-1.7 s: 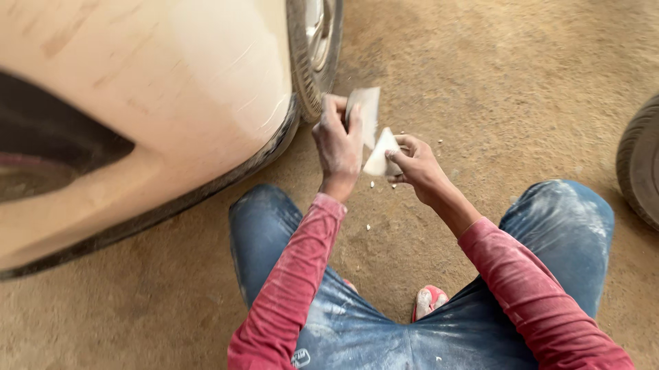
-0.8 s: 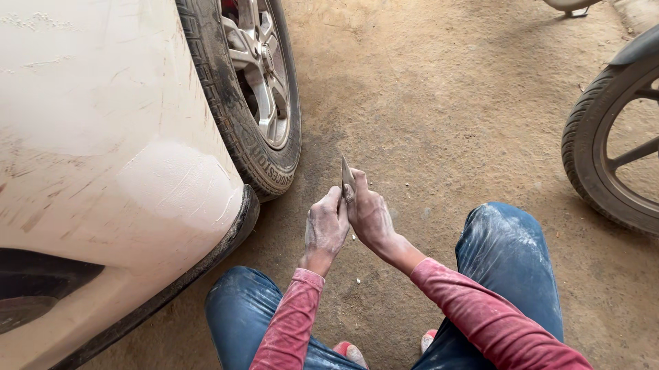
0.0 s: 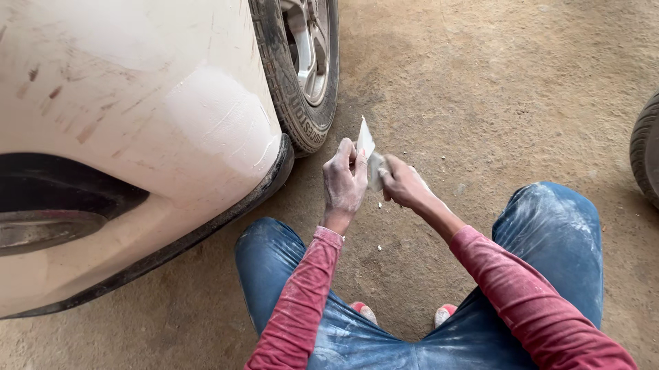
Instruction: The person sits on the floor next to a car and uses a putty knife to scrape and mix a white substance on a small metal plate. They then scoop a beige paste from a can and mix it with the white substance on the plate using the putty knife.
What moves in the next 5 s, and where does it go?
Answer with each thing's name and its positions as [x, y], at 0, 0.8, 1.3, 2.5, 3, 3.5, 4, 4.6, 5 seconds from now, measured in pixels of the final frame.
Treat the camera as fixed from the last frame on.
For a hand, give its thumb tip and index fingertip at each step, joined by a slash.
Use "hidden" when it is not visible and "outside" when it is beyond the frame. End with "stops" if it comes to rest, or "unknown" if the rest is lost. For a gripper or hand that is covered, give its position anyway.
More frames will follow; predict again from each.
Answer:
rectangular metal plate: [366, 140] [367, 143] [368, 145] [351, 151] [352, 148] [373, 173] [352, 165] [357, 184] [363, 184]
white triangular putty knife: [376, 170] [391, 144] [388, 144] [372, 167] [386, 167] [378, 166] [378, 175] [373, 182] [380, 175]
left hand: [363, 149]/[357, 157] [375, 160]/[378, 146] [364, 146]/[354, 145] [338, 134]/[330, 135] [327, 131]/[339, 138] [363, 155]/[381, 165] [350, 152]/[358, 168] [360, 161]/[377, 168] [354, 157]/[369, 162]
right hand: [382, 164]/[381, 167] [396, 155]/[397, 147] [389, 153]/[392, 145] [371, 167]/[363, 159] [388, 156]/[373, 149] [379, 159]/[376, 152] [381, 166]/[382, 161] [366, 180]/[368, 172] [373, 171]/[374, 167]

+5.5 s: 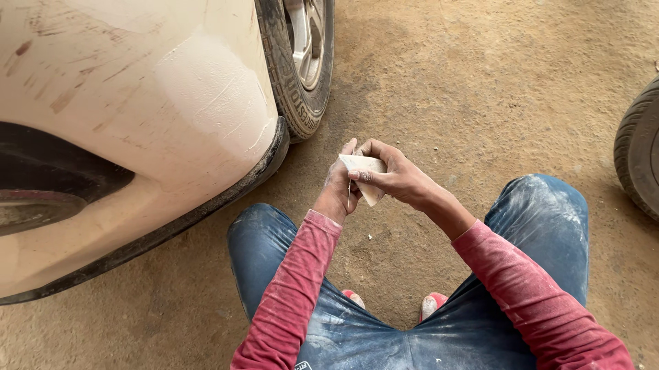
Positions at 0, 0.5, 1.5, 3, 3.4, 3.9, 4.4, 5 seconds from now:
rectangular metal plate: [349, 187] [337, 167] [328, 174] [334, 157] [334, 159] [340, 162] [377, 176] [374, 213]
white triangular putty knife: [364, 174] [369, 169] [389, 190] outside outside outside outside [574, 103]
tin can of paste: hidden hidden hidden outside outside outside [617, 361] [507, 38]
gold can lid with red writing: hidden hidden hidden outside outside outside [632, 359] [504, 36]
left hand: [350, 137]/[370, 150] [332, 138]/[357, 157] [321, 138]/[334, 161] [349, 140]/[340, 155] [348, 142]/[342, 156] [356, 140]/[348, 156] [391, 137]/[386, 155] [390, 173]/[390, 197]
right hand: [352, 172]/[356, 164] [364, 155]/[355, 152] [398, 178]/[386, 168] outside outside outside outside [524, 49]/[518, 67]

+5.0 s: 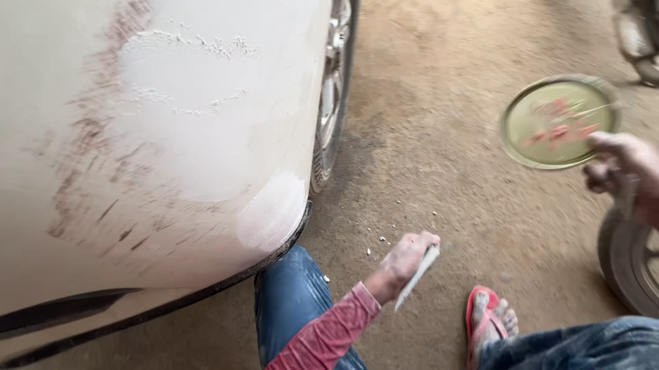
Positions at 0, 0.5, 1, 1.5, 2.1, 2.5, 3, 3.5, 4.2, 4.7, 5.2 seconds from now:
rectangular metal plate: [417, 275] [440, 275] [412, 353] [290, 283] [271, 303] outside outside outside [249, 251] [209, 211] [250, 261]
white triangular putty knife: [628, 195] hidden hidden hidden hidden hidden hidden [275, 183] [255, 175] [227, 161] [202, 192]
tin can of paste: [561, 124] [348, 221] [265, 314] [266, 273] [282, 283] [284, 304] [235, 336] stops
gold can lid with red writing: [559, 122] [353, 232] [274, 325] [265, 288] [283, 293] [283, 310] [229, 339] stops
left hand: [437, 237]/[434, 261] [411, 248]/[421, 268] [360, 334]/[385, 351] [251, 268]/[267, 271] [244, 300]/[262, 294] outside outside outside [206, 262]/[226, 260] [120, 215]/[149, 219] [205, 284]/[217, 272]
right hand: [579, 138]/[569, 151] [360, 225]/[344, 194] [276, 324]/[249, 296] [284, 270]/[279, 269] [275, 284]/[266, 269] [265, 300]/[262, 296] [259, 282]/[264, 278] [236, 187]/[203, 164] [222, 173]/[186, 163] [190, 147]/[150, 123] [161, 183]/[124, 165]

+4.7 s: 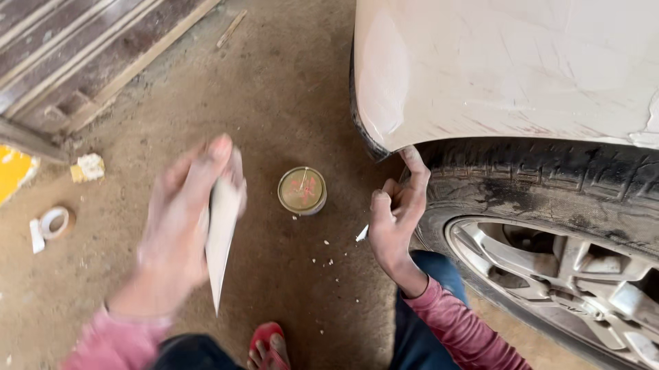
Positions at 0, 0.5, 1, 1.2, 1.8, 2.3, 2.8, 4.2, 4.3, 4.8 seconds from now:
rectangular metal plate: [221, 236] [248, 256] [255, 268] [262, 265] [195, 271] [255, 316] [243, 327] [198, 326] [207, 324] [253, 311]
white triangular putty knife: [362, 233] [317, 207] [464, 312] [475, 329] [349, 215] [421, 84] [355, 92] [252, 322] [240, 289] [237, 298]
left hand: [213, 145]/[216, 172] [223, 213]/[239, 222] [237, 255]/[246, 253] [241, 248]/[248, 249] [180, 261]/[189, 268] [233, 306]/[243, 311] [225, 316]/[235, 320] [161, 311]/[172, 330] [167, 309]/[175, 329] [213, 297]/[233, 300]
right hand: [382, 189]/[406, 144] [327, 164]/[337, 127] [442, 269]/[448, 246] [437, 273]/[439, 287] [355, 223]/[354, 199] [482, 64]/outside [387, 94]/[401, 46] [265, 318]/[263, 314] [250, 303]/[253, 293] [242, 305]/[233, 288]

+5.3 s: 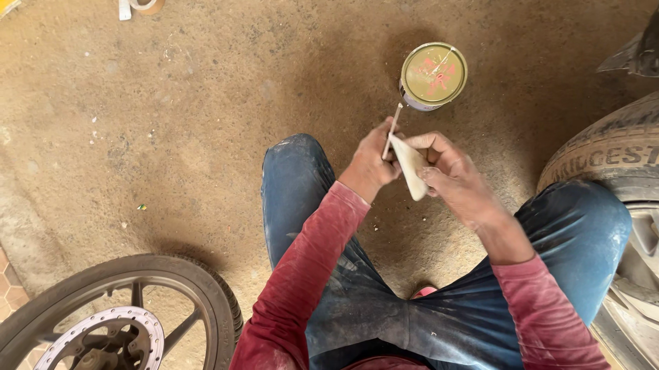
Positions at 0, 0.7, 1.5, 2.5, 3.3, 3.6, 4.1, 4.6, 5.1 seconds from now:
rectangular metal plate: [392, 132] [401, 156] [390, 110] [397, 115] [418, 114] [407, 122] [376, 101] [381, 103] [382, 100]
white triangular putty knife: [410, 166] [426, 131] [416, 157] [503, 74] [515, 75] [513, 74] [436, 90] hidden hidden
gold can lid with red writing: [435, 73] [435, 73] [435, 73] [435, 73] [407, 84] [425, 102] [412, 86] [414, 83] [416, 79]
left hand: [390, 118]/[398, 128] [407, 114]/[418, 128] [378, 73]/[367, 99] [413, 85]/[389, 64] [432, 109]/[415, 55] [444, 112]/[415, 96] [422, 75]/[410, 91] [428, 79]/[406, 97] [429, 76]/[406, 90]
right hand: [418, 169]/[409, 147] [428, 145]/[438, 131] [433, 161]/[432, 153] [494, 91]/[514, 93] [518, 85]/[534, 85] [525, 75]/[535, 75] [438, 97]/[436, 90] [419, 102]/[415, 94] [417, 101]/[411, 93]

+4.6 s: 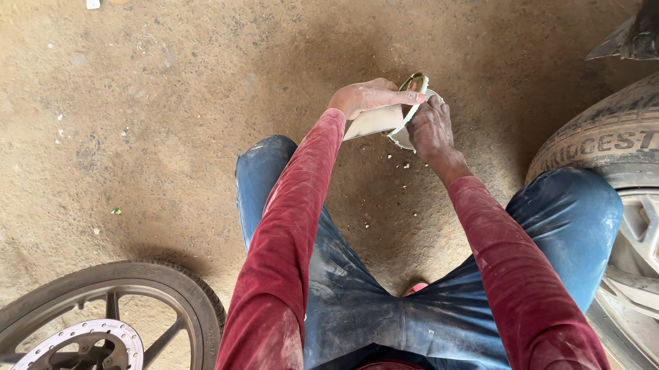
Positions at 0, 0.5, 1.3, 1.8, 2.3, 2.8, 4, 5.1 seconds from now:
rectangular metal plate: [375, 121] [376, 119] [366, 118] [376, 107] [408, 89] [411, 80] [434, 88] [433, 76]
white triangular putty knife: hidden hidden [418, 121] [429, 132] [459, 113] [465, 114] [537, 51] [486, 92]
gold can lid with red writing: [409, 104] [419, 99] [414, 99] [433, 88] [451, 65] [445, 57] [449, 75] [449, 75]
left hand: [422, 100]/[399, 117] [423, 97]/[400, 110] [412, 96]/[394, 106] [426, 84]/[402, 95] [457, 71]/[425, 84] [458, 65]/[424, 67] [430, 39]/[442, 61] [432, 38]/[440, 58]
right hand: [413, 123]/[409, 114] [410, 121]/[405, 113] [423, 117]/[421, 119] [440, 123]/[446, 115] [467, 112]/[465, 105] [466, 117]/[468, 111] [536, 70]/[549, 57] [482, 111]/[479, 88]

